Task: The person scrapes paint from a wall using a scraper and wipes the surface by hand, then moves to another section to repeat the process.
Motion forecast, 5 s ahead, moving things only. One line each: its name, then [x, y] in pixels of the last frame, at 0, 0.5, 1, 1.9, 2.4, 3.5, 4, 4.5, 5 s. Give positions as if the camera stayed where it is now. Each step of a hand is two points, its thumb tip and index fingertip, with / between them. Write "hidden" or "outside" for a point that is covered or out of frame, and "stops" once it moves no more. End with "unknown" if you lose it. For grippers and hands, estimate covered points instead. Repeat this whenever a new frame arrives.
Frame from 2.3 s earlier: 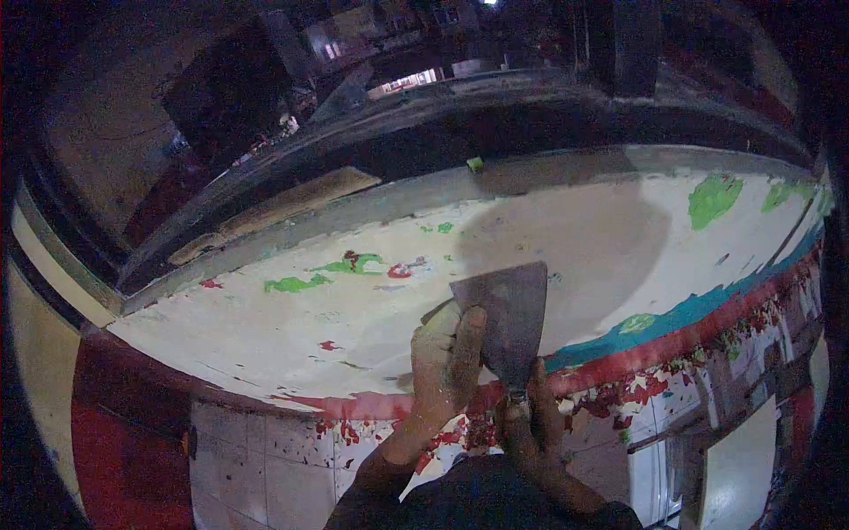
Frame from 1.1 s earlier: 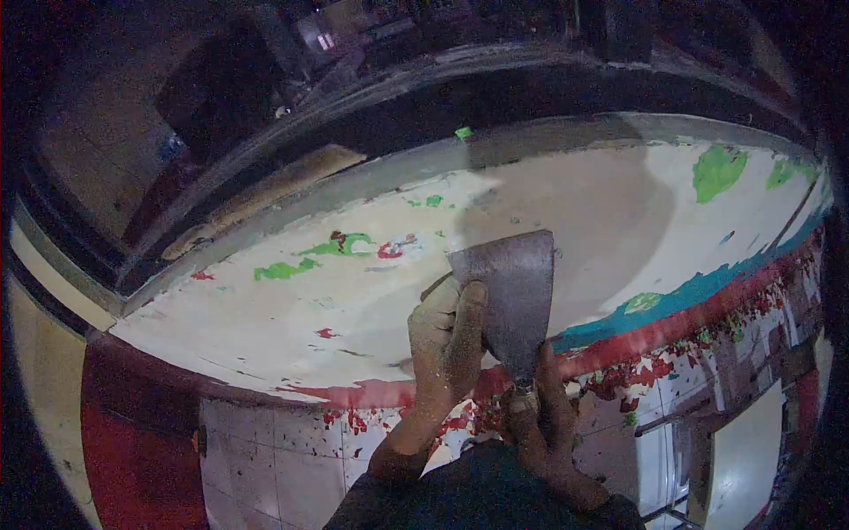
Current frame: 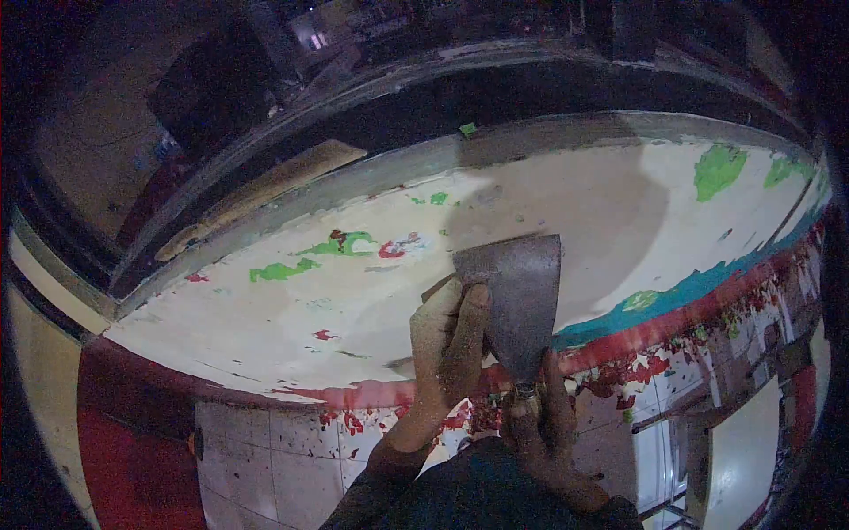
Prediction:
metal paint scraper: [517, 311] [516, 311] [514, 309] [514, 299] [527, 284] [532, 283] [530, 281] [520, 274] [516, 271]
left hand: [477, 287]/[484, 295] [479, 279]/[484, 296] [480, 276]/[483, 291] [474, 263]/[476, 298] [490, 252]/[492, 261] [489, 244]/[496, 266] [498, 250]/[500, 275] [490, 256]/[500, 277] [478, 254]/[484, 248]
right hand: [517, 409]/[539, 357] [519, 402]/[541, 348] [513, 397]/[533, 345] [516, 399]/[536, 339] [529, 391]/[554, 327] [535, 395]/[553, 331] [535, 391]/[558, 330] [527, 393]/[552, 323] [521, 389]/[544, 325]

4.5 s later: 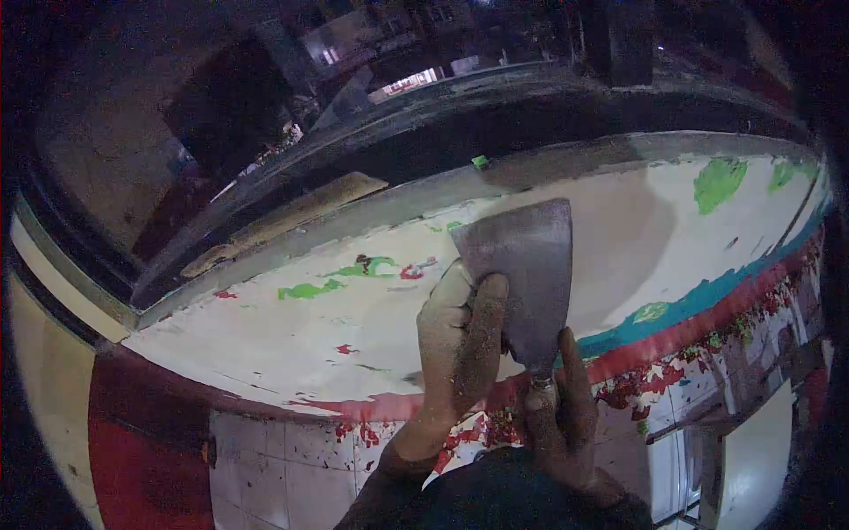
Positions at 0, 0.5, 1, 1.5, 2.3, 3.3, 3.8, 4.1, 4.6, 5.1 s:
metal paint scraper: [529, 291] [525, 289] [521, 294] [516, 296] [543, 304] [609, 330] [476, 335] [472, 334] stops
left hand: [501, 277]/[510, 295] [490, 275]/[496, 268] [483, 277]/[490, 273] [479, 278]/[486, 262] [521, 298]/[517, 290] [383, 305]/[305, 286] [423, 353]/[442, 335] [418, 347]/[438, 332] [405, 335]/[427, 305] [413, 338]/[427, 320]
right hand: [536, 401]/[560, 337] [531, 398]/[553, 338] [523, 404]/[550, 337] [524, 397]/[547, 337] [542, 395]/[561, 340] [596, 388]/[633, 363] [479, 414]/[502, 364] [475, 408]/[499, 362] [472, 406]/[495, 361] [469, 406]/[492, 358]

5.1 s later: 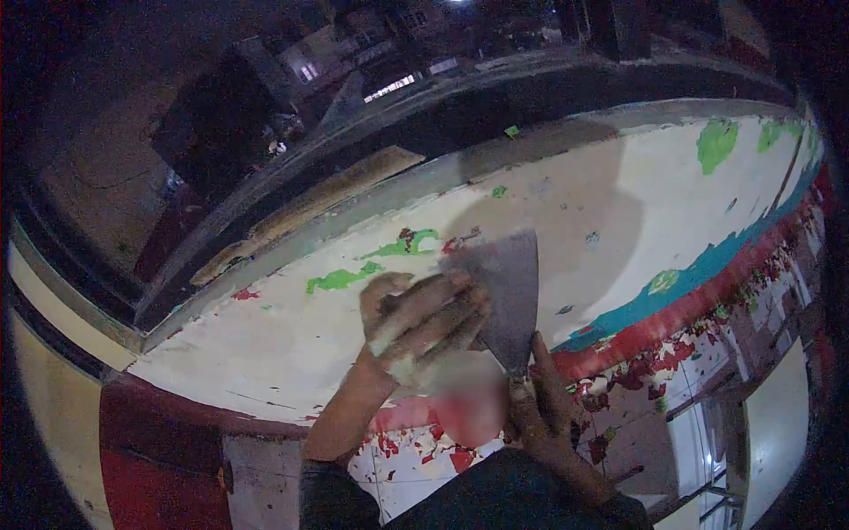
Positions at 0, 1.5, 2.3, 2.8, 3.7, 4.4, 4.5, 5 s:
metal paint scraper: [505, 307] [527, 301] [535, 304] [531, 303] [531, 303] [531, 300] [516, 294] [516, 295]
left hand: [452, 322]/[467, 299] [479, 324]/[498, 304] [484, 318]/[502, 302] [482, 320]/[496, 296] [490, 330]/[501, 308] [492, 327]/[496, 306] [479, 328]/[490, 301] [479, 327]/[492, 295]
right hand: [514, 387]/[528, 336] [541, 390]/[562, 338] [544, 396]/[563, 342] [546, 387]/[559, 335] [542, 388]/[559, 334] [550, 390]/[562, 337] [544, 384]/[553, 331] [539, 381]/[556, 326]

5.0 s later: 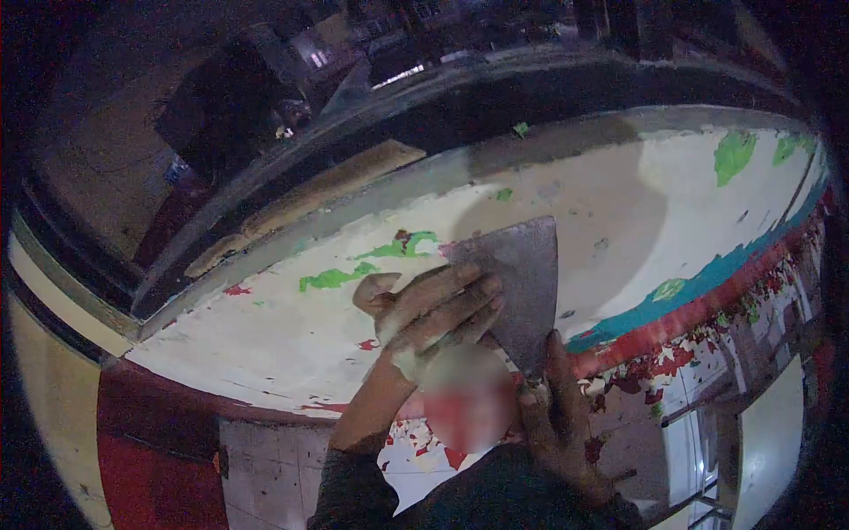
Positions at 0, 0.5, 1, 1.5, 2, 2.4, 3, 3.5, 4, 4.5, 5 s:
metal paint scraper: [517, 301] [518, 297] [522, 297] [535, 298] [530, 289] [536, 287] [542, 304] [532, 309] [526, 309] [511, 320] [503, 316]
left hand: [478, 332]/[492, 301] [476, 317]/[485, 297] [485, 325]/[492, 301] [492, 312]/[508, 300] [490, 316]/[501, 287] [496, 309]/[510, 282] [501, 325]/[518, 303] [489, 317]/[497, 300] [485, 331]/[497, 308] [457, 339]/[477, 317] [450, 328]/[468, 313]
right hand: [537, 391]/[558, 335] [537, 394]/[553, 339] [533, 401]/[555, 344] [539, 398]/[556, 346] [539, 394]/[559, 338] [545, 387]/[563, 331] [545, 401]/[560, 349] [538, 401]/[556, 349] [539, 402]/[555, 348] [519, 415]/[544, 358] [511, 405]/[539, 354]

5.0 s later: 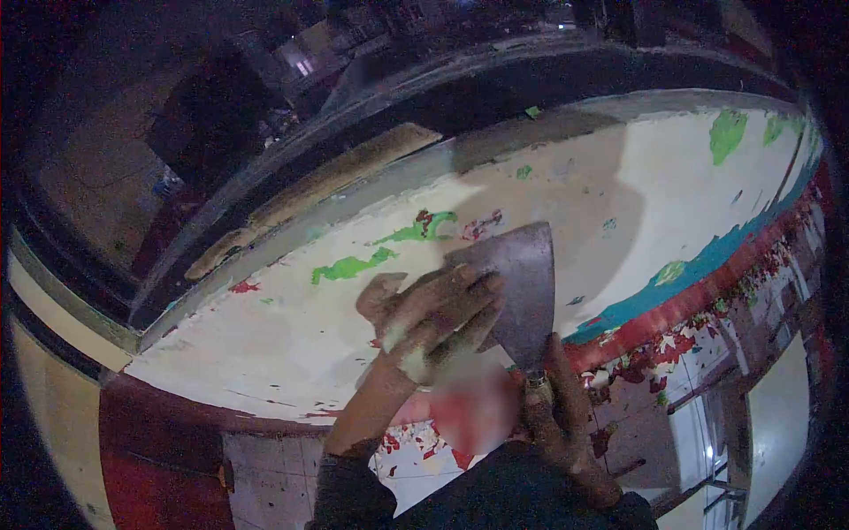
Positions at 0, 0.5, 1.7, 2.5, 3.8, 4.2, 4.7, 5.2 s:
metal paint scraper: [519, 301] [515, 294] [510, 290] [500, 290] [512, 287] [517, 284] [521, 277] [520, 274]
left hand: [467, 316]/[485, 299] [471, 315]/[480, 295] [460, 319]/[475, 288] [444, 299]/[459, 283] [466, 293]/[477, 272] [464, 295]/[481, 273] [476, 292]/[494, 258] [475, 298]/[494, 268]
right hand: [533, 391]/[556, 337] [533, 383]/[554, 330] [528, 380]/[552, 317] [518, 389]/[536, 328] [523, 387]/[546, 324] [528, 396]/[549, 329] [535, 382]/[558, 320] [543, 379]/[564, 311]

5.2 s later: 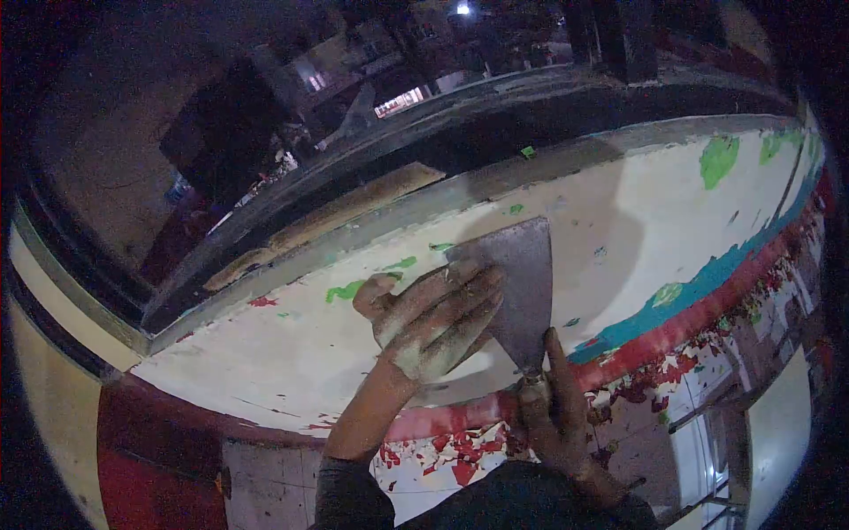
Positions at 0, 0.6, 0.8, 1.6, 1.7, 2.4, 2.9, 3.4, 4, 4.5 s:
metal paint scraper: [515, 298] [509, 295] [517, 304] [511, 298] [510, 300] [531, 296] [535, 291] [542, 298] [520, 308] [619, 297]
left hand: [474, 319]/[490, 293] [465, 312]/[476, 291] [478, 327]/[482, 287] [471, 314]/[478, 301] [473, 312]/[482, 299] [485, 318]/[502, 290] [484, 315]/[502, 290] [494, 319]/[511, 290] [470, 321]/[487, 305] [485, 312]/[462, 268]
right hand: [534, 393]/[555, 332] [527, 392]/[543, 333] [530, 396]/[548, 338] [530, 403]/[549, 345] [525, 399]/[542, 341] [553, 394]/[563, 340] [557, 388]/[569, 332] [565, 395]/[580, 338] [540, 397]/[550, 346] [596, 364]/[612, 323]

